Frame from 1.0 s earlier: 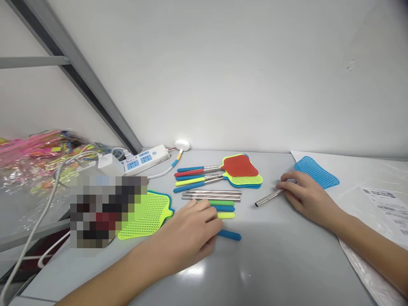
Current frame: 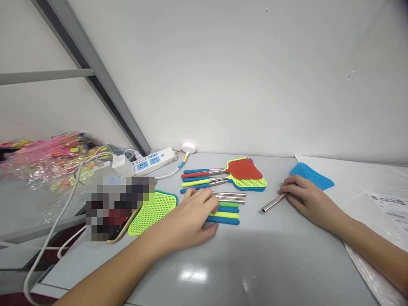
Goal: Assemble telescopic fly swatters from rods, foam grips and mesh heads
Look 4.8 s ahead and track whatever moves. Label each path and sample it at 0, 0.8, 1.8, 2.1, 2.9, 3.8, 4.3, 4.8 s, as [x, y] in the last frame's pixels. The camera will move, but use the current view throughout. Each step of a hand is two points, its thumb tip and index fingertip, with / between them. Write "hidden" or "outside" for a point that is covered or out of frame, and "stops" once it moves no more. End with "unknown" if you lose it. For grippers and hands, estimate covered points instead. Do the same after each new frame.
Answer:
blue mesh swatter head: [312, 177] [303, 174] [269, 245] [259, 220] [250, 214] [243, 235] stops
telescopic metal rod: [277, 200] [291, 193] [319, 165] [303, 154] [293, 147] [293, 160] [286, 160] [287, 160]
left hand: [213, 223]/[213, 219] [204, 184]/[204, 183] [200, 198]/[194, 209] [193, 192]/[190, 199] [195, 192]/[189, 201] [193, 213]/[189, 221] [195, 220]/[195, 227] [192, 219]/[191, 227]
right hand: [288, 194]/[280, 194] [299, 188]/[289, 182] [280, 194]/[281, 202] [269, 179]/[271, 189] [258, 175]/[261, 183] [252, 191]/[254, 199] [248, 192]/[253, 202] [247, 194]/[252, 203]

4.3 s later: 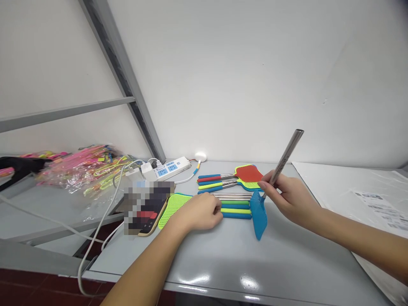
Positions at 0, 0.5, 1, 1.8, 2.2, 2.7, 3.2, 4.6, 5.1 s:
blue mesh swatter head: [258, 214] [257, 214] [261, 212] [264, 215] [262, 215] [323, 244] [362, 216] hidden hidden
telescopic metal rod: [284, 159] [285, 159] [297, 156] [299, 160] [296, 160] [283, 163] [267, 225] outside outside
left hand: [215, 213]/[215, 219] [213, 213]/[212, 220] [210, 207]/[210, 214] [217, 202]/[215, 208] [217, 202]/[214, 208] [218, 196]/[218, 203] [270, 235]/[261, 227] outside outside
right hand: [260, 182]/[264, 192] [260, 184]/[263, 192] [269, 178]/[269, 188] [273, 180]/[272, 192] [269, 180]/[269, 191] [281, 182]/[295, 197] [282, 222]/[286, 233] outside unknown

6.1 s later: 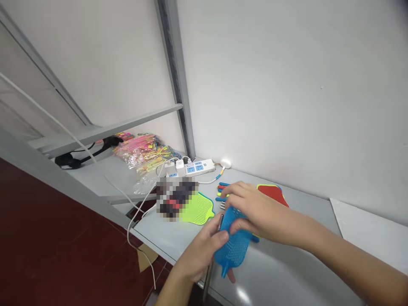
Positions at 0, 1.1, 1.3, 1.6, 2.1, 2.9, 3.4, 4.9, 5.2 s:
blue mesh swatter head: [233, 238] [196, 209] [195, 211] [195, 211] [197, 207] stops
telescopic metal rod: [211, 263] [179, 257] [179, 258] [180, 255] [201, 237] [244, 204] [243, 209] [247, 209] [247, 209]
left hand: [226, 227]/[235, 215] [162, 228]/[169, 234] [164, 228]/[170, 234] [163, 227]/[169, 234] [176, 214]/[188, 218] [258, 239]/[254, 213] [258, 239]/[252, 214] [262, 241]/[256, 213] [262, 242]/[255, 213]
right hand: [229, 226]/[228, 216] [196, 221]/[200, 197] [194, 225]/[199, 199] [193, 225]/[200, 198] [223, 249]/[216, 250] [261, 210]/[258, 210] [261, 211]/[254, 210] [261, 235]/[265, 214] [257, 236]/[264, 214]

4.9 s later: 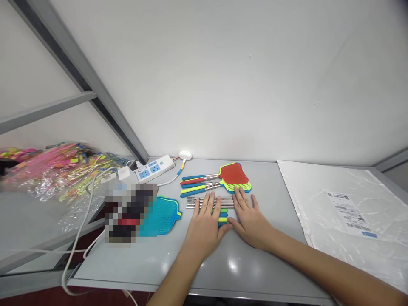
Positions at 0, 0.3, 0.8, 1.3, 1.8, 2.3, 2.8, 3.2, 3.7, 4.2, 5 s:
red mesh swatter head: [233, 174] [233, 174] [233, 174] [244, 170] [258, 251] [267, 257] [298, 182] [290, 186] [286, 190] [289, 192] [308, 215]
red foam grip: [193, 181] [193, 181] [193, 181] [194, 184] [212, 198] [217, 198] [244, 173] [240, 175] [237, 175] [239, 175] [242, 226]
telescopic metal rod: [212, 178] [212, 178] [212, 178] [211, 180] [225, 208] [234, 212] [262, 178] [256, 181] [251, 180] [253, 180] hidden
left hand: [231, 223]/[222, 199] [231, 225]/[222, 200] [230, 224]/[221, 198] [203, 216]/[208, 204] [205, 215]/[209, 209] [224, 231]/[221, 214] [219, 227]/[210, 207] [217, 226]/[207, 208] [209, 239]/[206, 231] [204, 237]/[202, 230] [246, 232]/[232, 228]
right hand: [230, 217]/[231, 196] [226, 220]/[230, 196] [227, 191]/[225, 190] [216, 176]/[215, 179] [217, 208]/[227, 208] [237, 215]/[241, 221] [270, 180]/[268, 185] [261, 183]/[259, 183] [248, 181]/[244, 177] [249, 180]/[247, 179] [257, 226]/[262, 236]

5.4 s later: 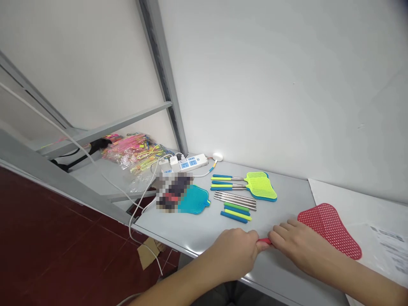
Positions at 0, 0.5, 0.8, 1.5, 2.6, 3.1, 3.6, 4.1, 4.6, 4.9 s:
red mesh swatter head: [330, 229] [322, 223] [378, 193] [341, 212] [312, 216] [265, 224] [251, 220] [252, 221] [265, 221] [266, 225]
red foam grip: [261, 242] [265, 266] [242, 262] [239, 227] [236, 219] stops
telescopic metal rod: hidden [275, 258] [301, 213] [289, 245] [338, 253] [296, 200] [280, 196] [281, 196] [313, 200] [332, 207]
left hand: [266, 245]/[253, 252] [269, 253]/[256, 275] [246, 248]/[234, 270] [237, 231]/[239, 230] [228, 220]/[229, 207] [230, 220]/[228, 205] [230, 220]/[229, 205] [230, 220]/[230, 205] [232, 221]/[230, 206] [233, 223]/[232, 209]
right hand: [285, 240]/[282, 249] [280, 251]/[287, 258] [321, 213]/[317, 218] [313, 237]/[296, 228] [315, 232]/[314, 232] [275, 208]/[275, 214] [259, 203]/[260, 212] [260, 204]/[261, 212] [280, 206]/[279, 213] [293, 211]/[291, 215]

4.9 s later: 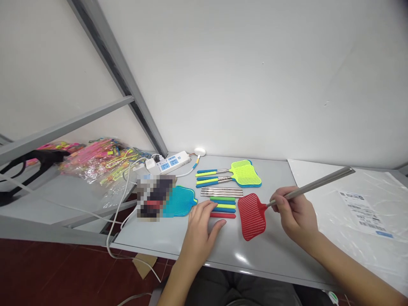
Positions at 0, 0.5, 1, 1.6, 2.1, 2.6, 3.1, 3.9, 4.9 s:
red mesh swatter head: [252, 216] [232, 227] [228, 236] [240, 241] [227, 225] [232, 237] [226, 238] [225, 241] hidden
telescopic metal rod: [309, 187] [300, 204] [305, 237] [329, 231] [292, 221] [308, 237] [262, 244] [292, 217] [340, 202]
left hand: [221, 220]/[219, 205] [224, 214]/[214, 199] [217, 220]/[211, 203] [224, 223]/[220, 214] [222, 220]/[219, 214] [222, 233]/[218, 213] [205, 242]/[203, 219] [215, 228]/[222, 237] unknown
right hand: [275, 197]/[274, 201] [259, 211]/[265, 214] [259, 232]/[274, 237] [289, 233]/[289, 239] [291, 209]/[272, 210] [288, 255]/[275, 243] [261, 243]/[260, 257] [271, 232]/[251, 223] [306, 204]/[294, 200]

